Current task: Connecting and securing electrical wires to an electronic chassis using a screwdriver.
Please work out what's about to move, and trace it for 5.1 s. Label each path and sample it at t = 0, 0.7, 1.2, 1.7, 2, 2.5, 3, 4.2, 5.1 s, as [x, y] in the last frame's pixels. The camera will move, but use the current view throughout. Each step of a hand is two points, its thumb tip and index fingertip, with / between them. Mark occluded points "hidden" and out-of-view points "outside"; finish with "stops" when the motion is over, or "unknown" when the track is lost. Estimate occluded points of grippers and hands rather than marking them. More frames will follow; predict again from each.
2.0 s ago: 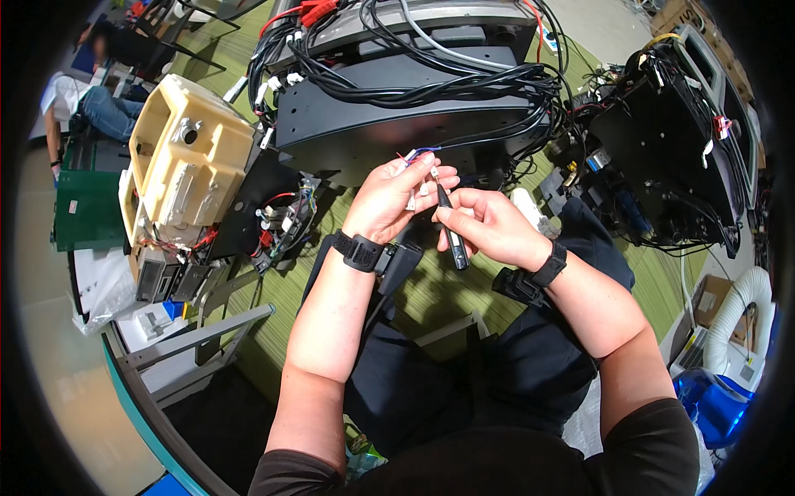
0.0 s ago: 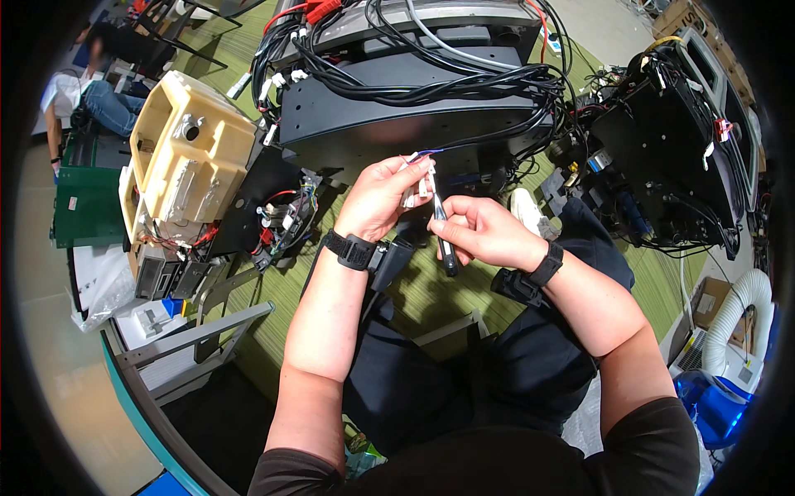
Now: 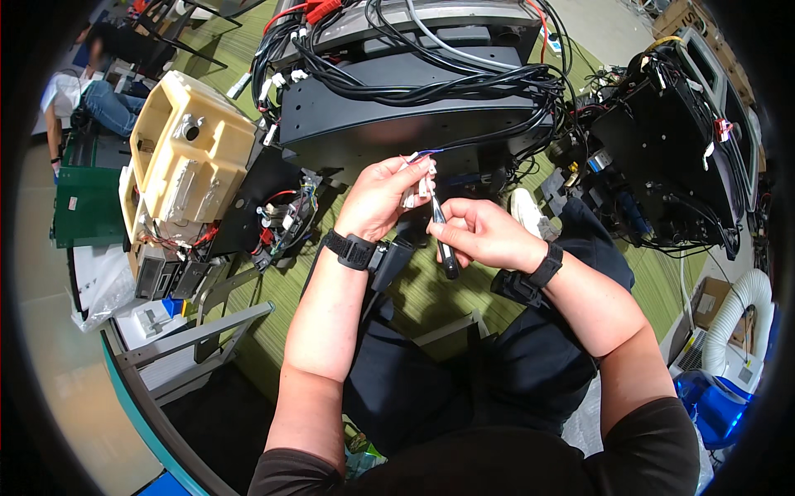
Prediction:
black-handled screwdriver: [443, 238] [437, 248] [438, 241] [436, 238] [438, 238] [435, 238] [433, 259] [431, 274] [466, 197]
black cable bundle with white connectors: [422, 165] [423, 165] [423, 165] [421, 164] [423, 165] [424, 167] [436, 179] [434, 180] [436, 191]
left hand: [423, 159]/[432, 163] [423, 159]/[431, 162] [426, 159]/[435, 162] [427, 164]/[433, 171] [427, 163]/[433, 170] [425, 164]/[433, 173] [432, 185]/[437, 190] [422, 179]/[436, 180] [447, 200]/[442, 205]
right hand: [433, 228]/[438, 235] [429, 241]/[435, 249] [430, 231]/[433, 240] [429, 226]/[431, 235] [430, 226]/[431, 235] [429, 229]/[429, 236] [426, 257]/[434, 265] [423, 275]/[432, 282] [463, 190]/[457, 194]

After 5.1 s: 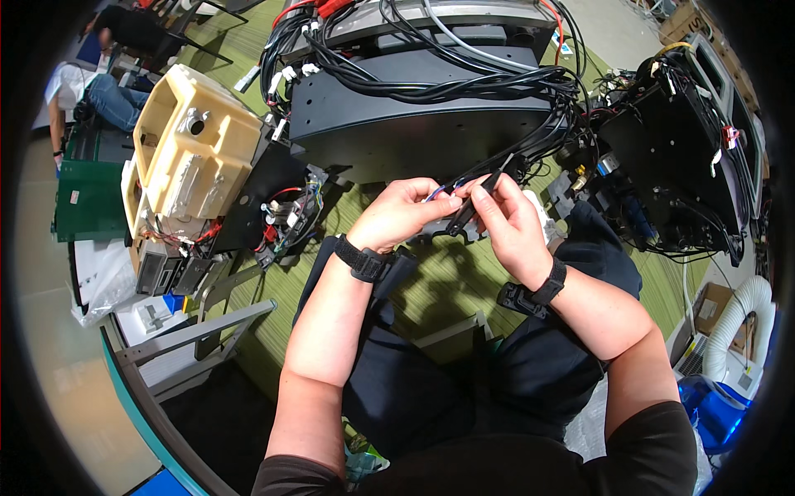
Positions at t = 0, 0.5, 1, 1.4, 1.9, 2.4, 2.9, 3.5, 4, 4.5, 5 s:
black-handled screwdriver: [478, 198] [450, 265] [450, 258] [451, 258] [456, 253] [451, 248] [451, 243] [446, 255] [436, 267] [442, 260] [443, 263]
black cable bundle with white connectors: [447, 191] [443, 173] [444, 172] [440, 170] [440, 165] [443, 162] [440, 160] [441, 176] [427, 184] [430, 181] [425, 177]
left hand: [458, 200]/[452, 206] [439, 173]/[448, 185] [441, 173]/[448, 181] [439, 172]/[449, 178] [441, 170]/[452, 173] [441, 166]/[456, 169] [444, 168]/[456, 162] [448, 174]/[455, 176] [433, 169]/[441, 174] [435, 169]/[444, 168] [435, 172]/[434, 150]
right hand: [476, 192]/[469, 194] [447, 251]/[446, 264] [443, 247]/[444, 260] [448, 237]/[444, 256] [453, 230]/[446, 250] [445, 233]/[442, 244] [445, 228]/[447, 240] [438, 242]/[443, 257] [428, 259]/[436, 271] [434, 249]/[435, 261] [436, 251]/[438, 265]

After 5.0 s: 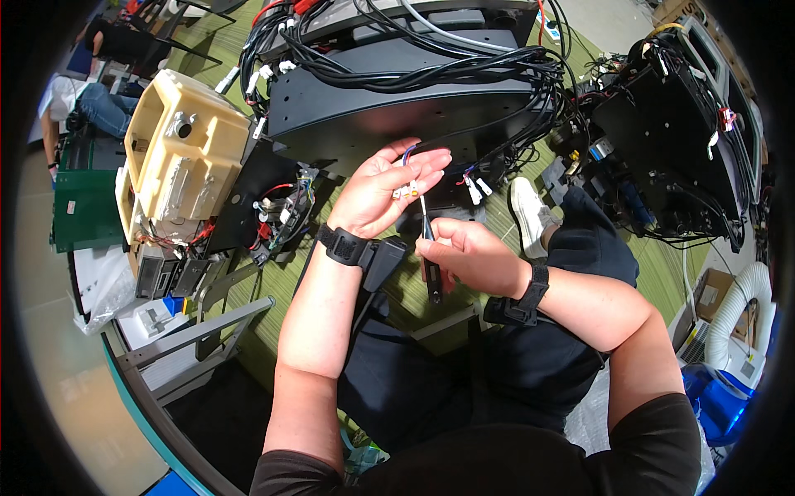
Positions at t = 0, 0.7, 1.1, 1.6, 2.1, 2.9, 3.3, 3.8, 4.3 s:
black-handled screwdriver: [430, 254] [432, 247] [438, 239] [435, 239] [429, 249] [431, 255] [432, 250] [434, 245] [436, 243]
left hand: [419, 162]/[419, 140] [426, 162]/[430, 141] [417, 162]/[430, 155] [418, 164]/[430, 160] [414, 157]/[433, 164] [421, 166]/[425, 165] [414, 160]/[422, 157] stops
right hand: [422, 242]/[425, 256] [422, 230]/[431, 247] [429, 221]/[425, 234] [427, 222]/[420, 231] [420, 238]/[432, 250] [420, 243]/[429, 256] [422, 235]/[432, 250] [425, 226]/[435, 244] [427, 223]/[430, 241]

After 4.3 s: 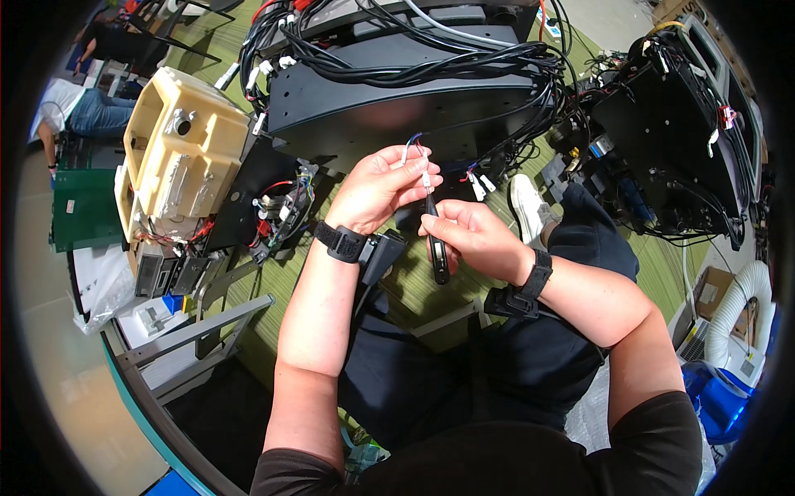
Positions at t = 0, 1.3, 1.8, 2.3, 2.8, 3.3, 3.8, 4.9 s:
black-handled screwdriver: [436, 239] [424, 262] [430, 250] [431, 246] stops
black cable bundle with white connectors: [416, 154] [416, 162] [424, 164] stops
left hand: [419, 157]/[426, 153] [408, 155]/[420, 165] [417, 155]/[423, 171] stops
right hand: [427, 219]/[430, 237] [417, 249]/[423, 264] [421, 236]/[422, 249] [421, 229]/[429, 245] [425, 224]/[433, 243] [423, 224]/[431, 243] stops

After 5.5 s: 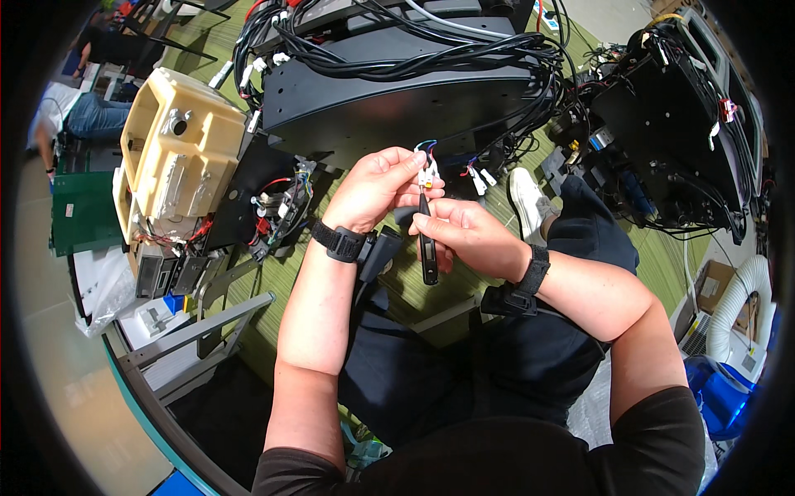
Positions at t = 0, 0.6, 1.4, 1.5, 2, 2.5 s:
black-handled screwdriver: [426, 239] [428, 250] [450, 255] [451, 255] [454, 254] [505, 255]
black cable bundle with white connectors: [426, 161] [453, 174] [482, 171] [483, 170] [489, 177] [466, 171]
left hand: [419, 154]/[428, 166] [429, 170]/[436, 172] [479, 162]/[473, 138] [480, 162]/[475, 139] [489, 171]/[485, 166] [485, 138]/[483, 119]
right hand: [420, 217]/[423, 237] [418, 241]/[422, 255] [442, 244]/[448, 258] [444, 244]/[450, 258] [443, 243]/[439, 252] [503, 252]/[485, 256]

